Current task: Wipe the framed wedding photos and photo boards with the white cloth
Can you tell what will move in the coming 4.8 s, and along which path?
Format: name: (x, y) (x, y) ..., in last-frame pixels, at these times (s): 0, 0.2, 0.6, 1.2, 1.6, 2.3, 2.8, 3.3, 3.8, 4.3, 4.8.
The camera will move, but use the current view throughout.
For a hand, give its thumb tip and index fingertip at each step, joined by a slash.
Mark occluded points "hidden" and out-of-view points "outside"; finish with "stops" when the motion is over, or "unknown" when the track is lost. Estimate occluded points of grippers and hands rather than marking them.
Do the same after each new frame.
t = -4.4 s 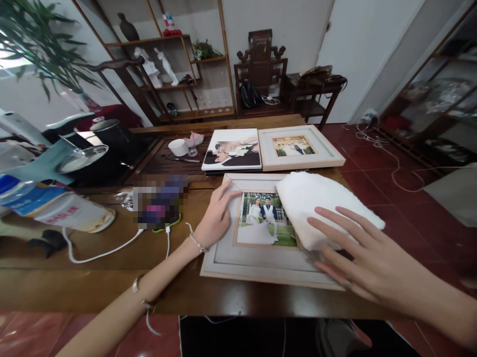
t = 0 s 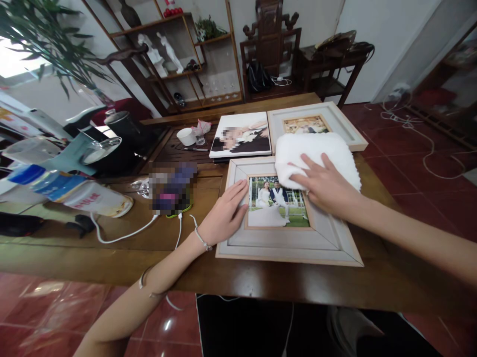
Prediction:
white cloth: (316, 162) (323, 201) (311, 202) (312, 181) (314, 225) (320, 184) (318, 172) (306, 186) (301, 197) (310, 188) (297, 213)
right hand: (312, 186)/(287, 176) (318, 240)/(286, 224) (314, 238)/(277, 223) (306, 209)/(280, 199) (318, 263)/(276, 248) (315, 214)/(288, 208) (329, 191)/(285, 181) (307, 215)/(276, 209) (308, 226)/(271, 214) (311, 218)/(276, 204) (307, 247)/(264, 232)

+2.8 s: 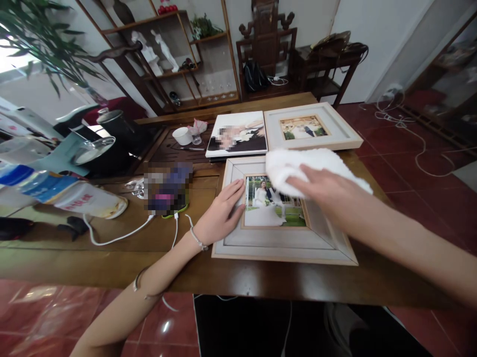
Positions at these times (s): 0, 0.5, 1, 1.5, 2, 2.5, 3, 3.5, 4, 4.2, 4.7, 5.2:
white cloth: (313, 171) (302, 185) (297, 196) (305, 187) (293, 211) (295, 168) (296, 233) (290, 162) (294, 234) (290, 205) (283, 174) (288, 211)
right hand: (324, 190)/(281, 180) (303, 214)/(272, 208) (304, 225)/(268, 213) (307, 216)/(272, 203) (303, 245)/(261, 231) (297, 191)/(266, 184) (304, 275)/(262, 261) (292, 183)/(265, 181) (292, 271)/(264, 266) (311, 231)/(269, 229) (284, 198)/(260, 195) (316, 233)/(272, 235)

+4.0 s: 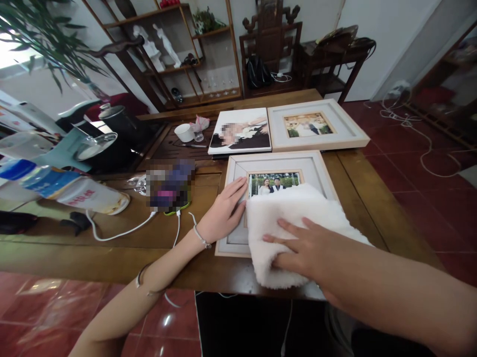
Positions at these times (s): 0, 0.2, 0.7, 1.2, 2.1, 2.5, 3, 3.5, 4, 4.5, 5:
white cloth: (298, 233) (295, 204) (288, 172) (294, 210) (275, 215) (318, 217) (241, 157) (280, 164) (328, 125) (321, 183) (324, 205)
left hand: (245, 202)/(255, 182) (246, 202)/(254, 183) (246, 202)/(254, 182) (245, 202)/(252, 183) (238, 194)/(247, 175) (247, 201)/(253, 186) (249, 202)/(257, 194) (246, 201)/(256, 195) (247, 201)/(255, 193) stops
right hand: (297, 271)/(267, 266) (316, 230)/(273, 228) (288, 197)/(263, 193) (323, 233)/(276, 234) (245, 252)/(243, 250) (297, 249)/(279, 251) (257, 176)/(227, 180) (292, 181)/(262, 183) (329, 144)/(302, 137) (316, 210)/(291, 203) (319, 239)/(285, 220)

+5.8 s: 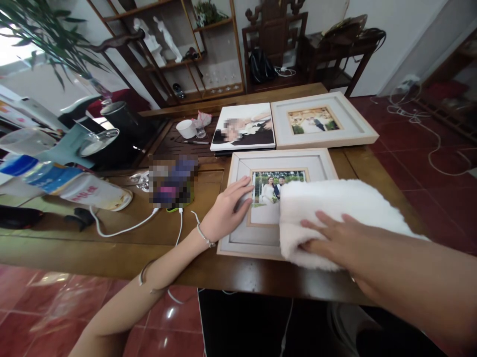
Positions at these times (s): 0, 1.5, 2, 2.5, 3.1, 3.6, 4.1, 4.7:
white cloth: (339, 223) (329, 217) (315, 160) (328, 230) (308, 166) (315, 227) (301, 166) (306, 213)
right hand: (340, 267)/(293, 248) (328, 253)/(286, 236) (314, 184)/(284, 175) (305, 259)/(284, 248) (313, 192)/(280, 181) (324, 271)/(274, 250) (308, 191)/(274, 182) (328, 244)/(273, 238)

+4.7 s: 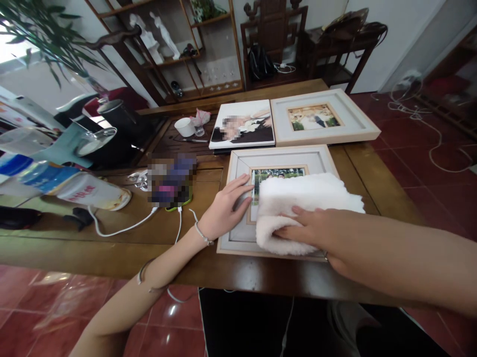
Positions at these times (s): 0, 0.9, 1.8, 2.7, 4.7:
white cloth: (306, 211) (300, 231) (300, 177) (293, 149) (317, 173)
right hand: (329, 243)/(272, 237) (289, 259)/(263, 255) (293, 205)/(271, 201) (295, 170)/(268, 166) (344, 182)/(294, 169)

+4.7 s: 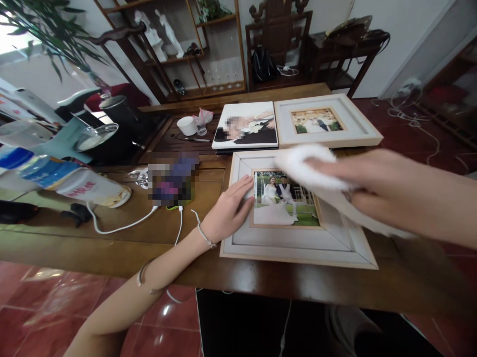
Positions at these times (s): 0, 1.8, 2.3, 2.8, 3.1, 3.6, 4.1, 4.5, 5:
white cloth: (324, 177) (333, 150) (323, 154) (314, 158) (313, 194) (313, 189) (296, 175) (303, 217) (287, 169)
left hand: (255, 199)/(260, 182) (253, 198)/(257, 180) (253, 199)/(258, 181) (253, 198)/(259, 182) (253, 198)/(259, 181) (252, 199)/(258, 181) (251, 198)/(259, 181) (251, 198)/(259, 182) (250, 193)/(255, 173)
right hand: (350, 186)/(300, 172) (333, 175)/(300, 165) unknown

